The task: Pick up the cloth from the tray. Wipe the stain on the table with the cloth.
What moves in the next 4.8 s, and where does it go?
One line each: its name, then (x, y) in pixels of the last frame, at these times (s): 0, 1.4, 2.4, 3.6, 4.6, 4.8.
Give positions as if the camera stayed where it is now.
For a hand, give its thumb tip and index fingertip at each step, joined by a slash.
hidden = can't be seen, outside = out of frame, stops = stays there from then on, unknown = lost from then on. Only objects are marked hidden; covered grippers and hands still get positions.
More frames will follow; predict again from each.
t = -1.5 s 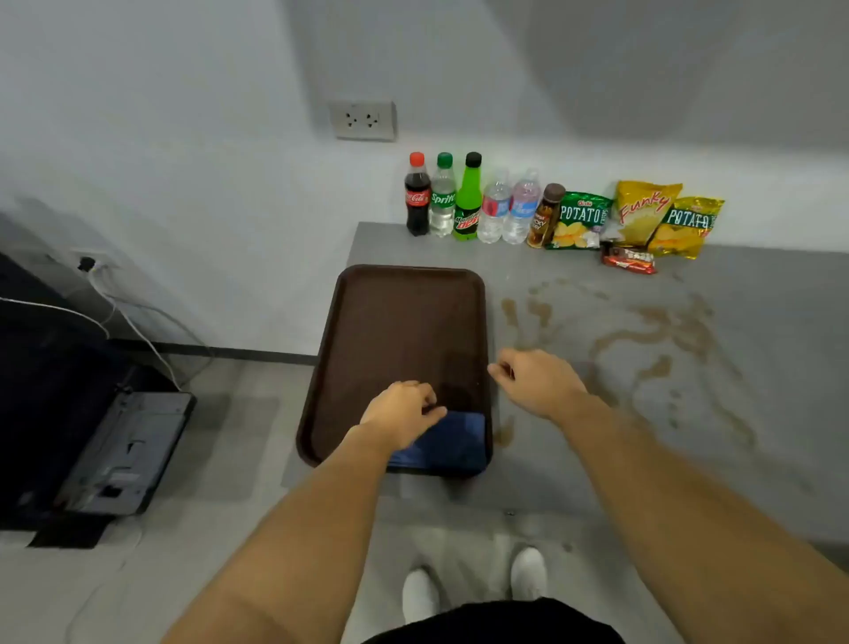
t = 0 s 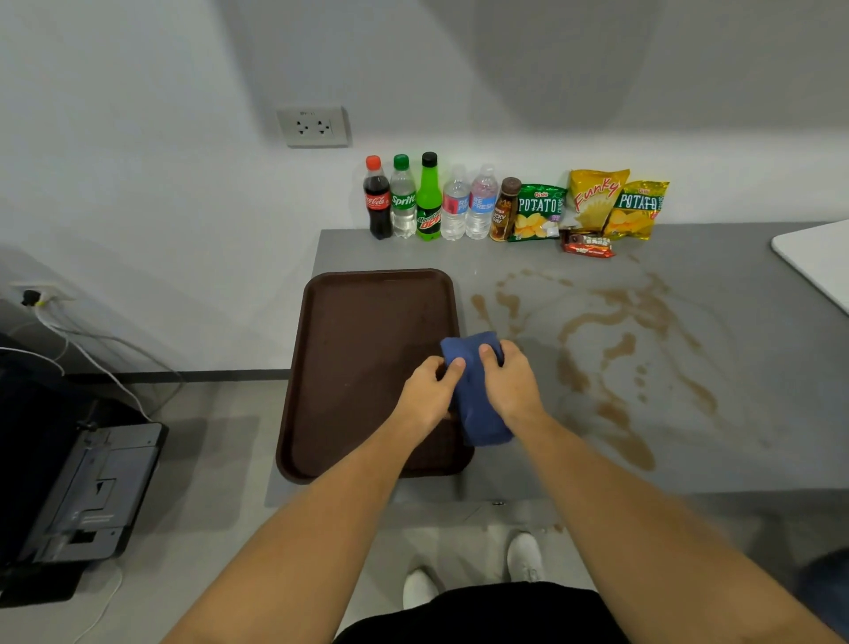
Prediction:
blue folded cloth: (478, 386) (496, 413) (503, 400) (569, 393) (639, 397) (670, 428)
left hand: (458, 357)/(458, 371) (446, 364)/(442, 387) (450, 358)/(445, 383) (523, 387)/(513, 385) (540, 408)/(522, 377) (538, 408)/(522, 377)
right hand: (486, 345)/(485, 361) (480, 413)/(483, 379) (485, 398)/(499, 368) (554, 386)/(559, 357) (621, 394)/(614, 361) (645, 421)/(647, 388)

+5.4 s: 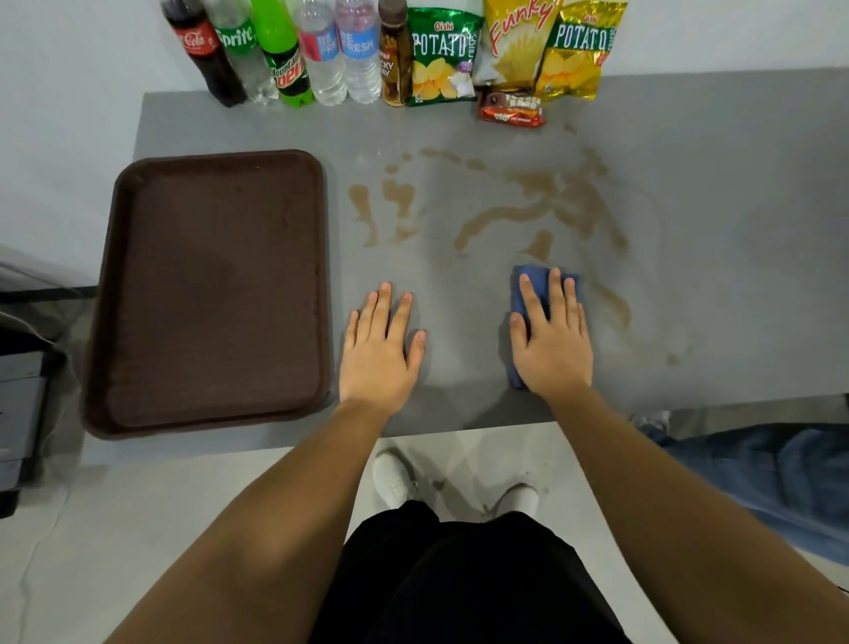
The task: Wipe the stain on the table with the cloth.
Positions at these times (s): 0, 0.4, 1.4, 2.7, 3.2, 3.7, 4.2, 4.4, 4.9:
blue folded cloth: (548, 327) (523, 380) (534, 329) (663, 329) (595, 302) (661, 323) (538, 303) (547, 278) (527, 331)
left hand: (416, 332)/(402, 295) (415, 332)/(401, 295) (415, 333)/(401, 295) (475, 327)/(452, 292) (474, 326)/(452, 291) (475, 326)/(452, 292) (446, 303)/(417, 270) (441, 303)/(410, 270) (439, 304)/(410, 271)
right hand: (519, 318)/(533, 279) (494, 369)/(520, 332) (503, 322)/(513, 280) (635, 322)/(650, 285) (566, 295)/(577, 257) (637, 311)/(657, 277) (509, 303)/(511, 260) (520, 275)/(521, 237) (497, 329)/(503, 285)

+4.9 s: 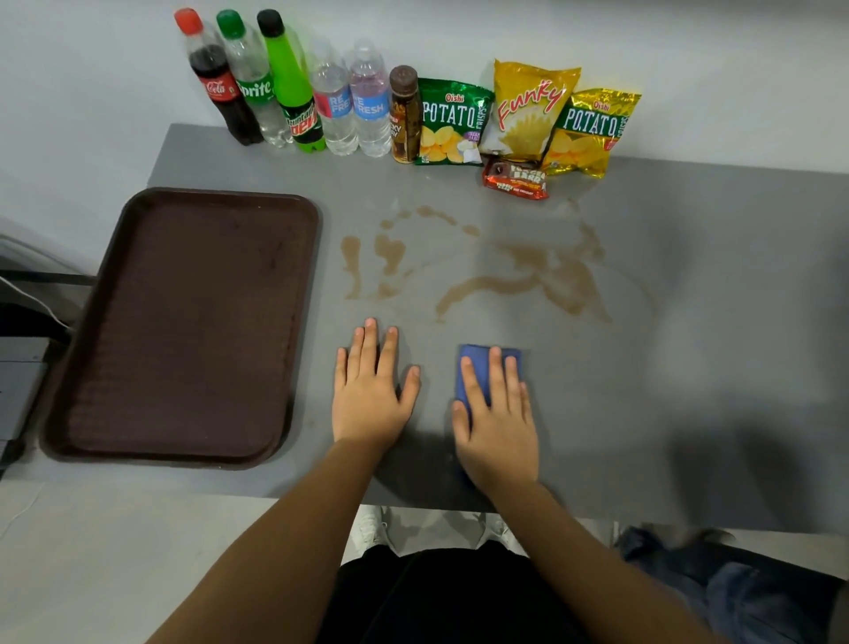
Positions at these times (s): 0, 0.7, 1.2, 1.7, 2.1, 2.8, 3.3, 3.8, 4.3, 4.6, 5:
blue folded cloth: (492, 412) (451, 372) (381, 426) (399, 354) (366, 410) (414, 357) (375, 273) (387, 321) (399, 245) (407, 304) (365, 256)
left hand: (408, 369)/(385, 330) (485, 351)/(461, 311) (407, 409)/(380, 368) (425, 340)/(400, 303) (392, 401)/(373, 355) (443, 350)/(429, 307) (394, 260)/(372, 227) (412, 312)/(393, 274) (423, 231)/(408, 199) (435, 295)/(419, 257) (391, 242)/(373, 210)
right hand: (462, 405)/(475, 360) (508, 348)/(519, 313) (496, 354)/(506, 318) stops

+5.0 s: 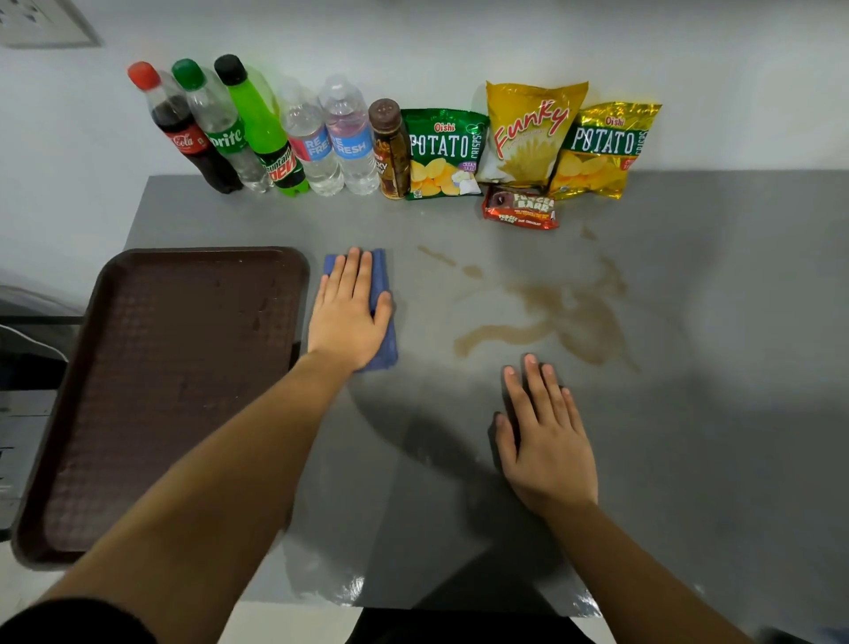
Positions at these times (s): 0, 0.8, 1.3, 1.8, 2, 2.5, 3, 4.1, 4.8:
blue folded cloth: (357, 309) (386, 355) (454, 317) (469, 342) (467, 330) (550, 326) (515, 318) (597, 342) (583, 358)
left hand: (383, 293)/(362, 257) (412, 344)/(391, 301) (480, 300)/(458, 260) (402, 335)/(380, 298) (404, 336)/(380, 298) (404, 336)/(381, 298) (404, 337)/(382, 298) (404, 335)/(383, 297) (469, 346)/(446, 303)
right hand: (507, 416)/(518, 368) (507, 417)/(516, 370) (509, 419)/(519, 372) (444, 349)/(459, 307) (430, 326)/(441, 285) (524, 324)/(541, 286) (486, 308)/(502, 273) (561, 333)/(586, 295) (548, 350)/(570, 312)

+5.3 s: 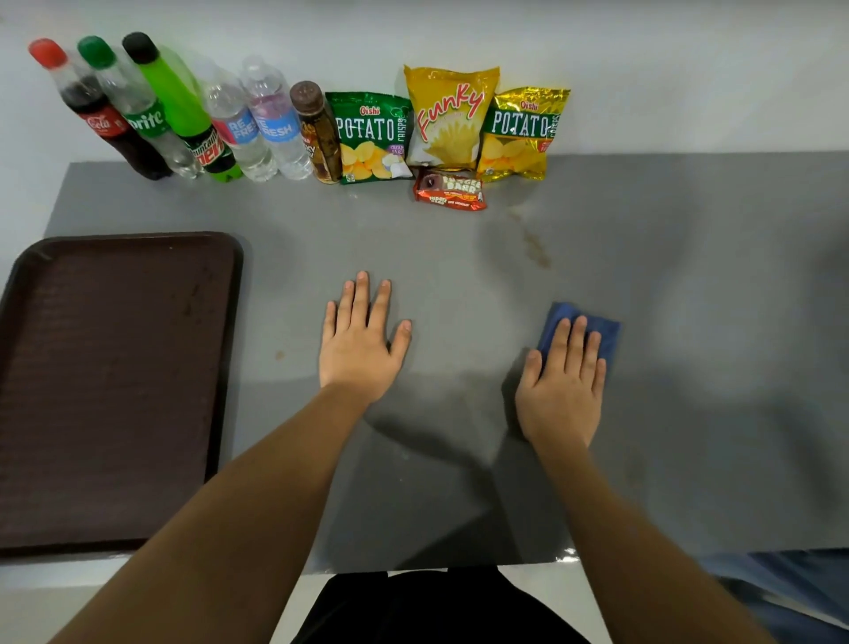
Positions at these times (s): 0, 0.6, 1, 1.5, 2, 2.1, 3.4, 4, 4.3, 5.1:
blue folded cloth: (570, 368) (526, 293) (546, 322) (543, 240) (520, 258) (530, 240) (589, 367) (515, 368) (561, 419) (580, 425)
left hand: (401, 320)/(379, 281) (401, 320)/(380, 280) (402, 321)/(380, 281) (401, 320)/(379, 279) (401, 322)/(380, 281) (401, 322)/(380, 280) (402, 321)/(380, 282) (394, 327)/(378, 301) (376, 335)/(361, 343) (376, 362)/(355, 383)
right hand: (539, 356)/(573, 328) (495, 285)/(514, 253) (514, 312)/(542, 283) (513, 231)/(536, 204) (491, 247)/(511, 219) (504, 229)/(520, 203) (561, 357)/(583, 322) (489, 368)/(499, 328) (532, 411)/(547, 368) (548, 412)/(567, 370)

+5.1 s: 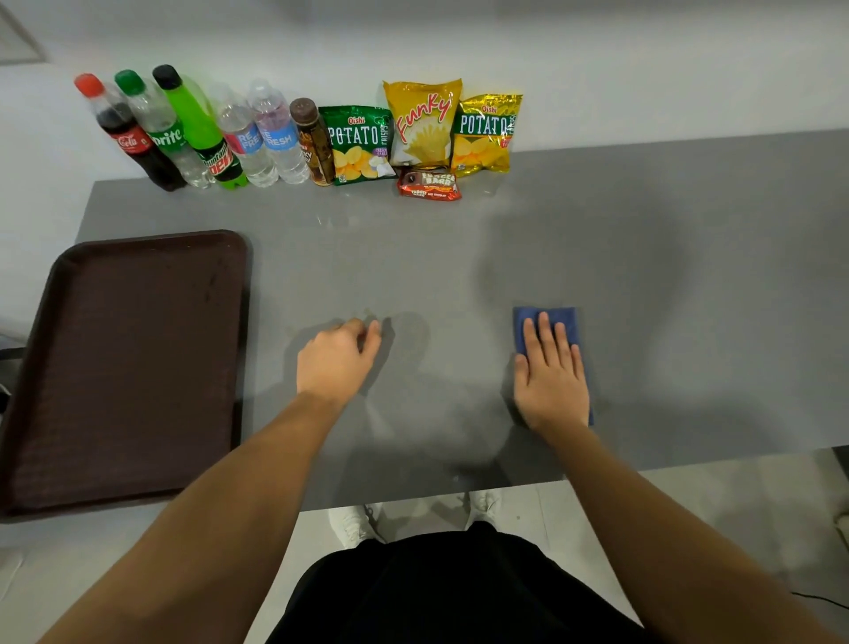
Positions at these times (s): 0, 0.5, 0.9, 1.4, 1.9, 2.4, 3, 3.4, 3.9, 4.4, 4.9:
blue folded cloth: (552, 368) (542, 391) (607, 413) (497, 382) (503, 401) (395, 339) (369, 393) (337, 336) (361, 413) (316, 374) (341, 440)
left hand: (374, 321)/(357, 343) (389, 321)/(371, 344) (390, 327)/(373, 350) (375, 322)/(360, 347) (320, 325)/(308, 352) (299, 326)/(292, 355) (247, 319)/(238, 352) (234, 326)/(219, 360) (214, 323)/(204, 356) (194, 337)/(177, 370) (210, 347)/(194, 380)
right hand: (524, 360)/(537, 323) (513, 386)/(520, 348) (578, 401)/(594, 364) (467, 383)/(472, 345) (471, 401)/(483, 361) (368, 350)/(363, 315) (343, 405)/(339, 364) (310, 347)/(304, 311) (333, 423)/(340, 380) (287, 380)/(292, 341) (312, 438)/(331, 394)

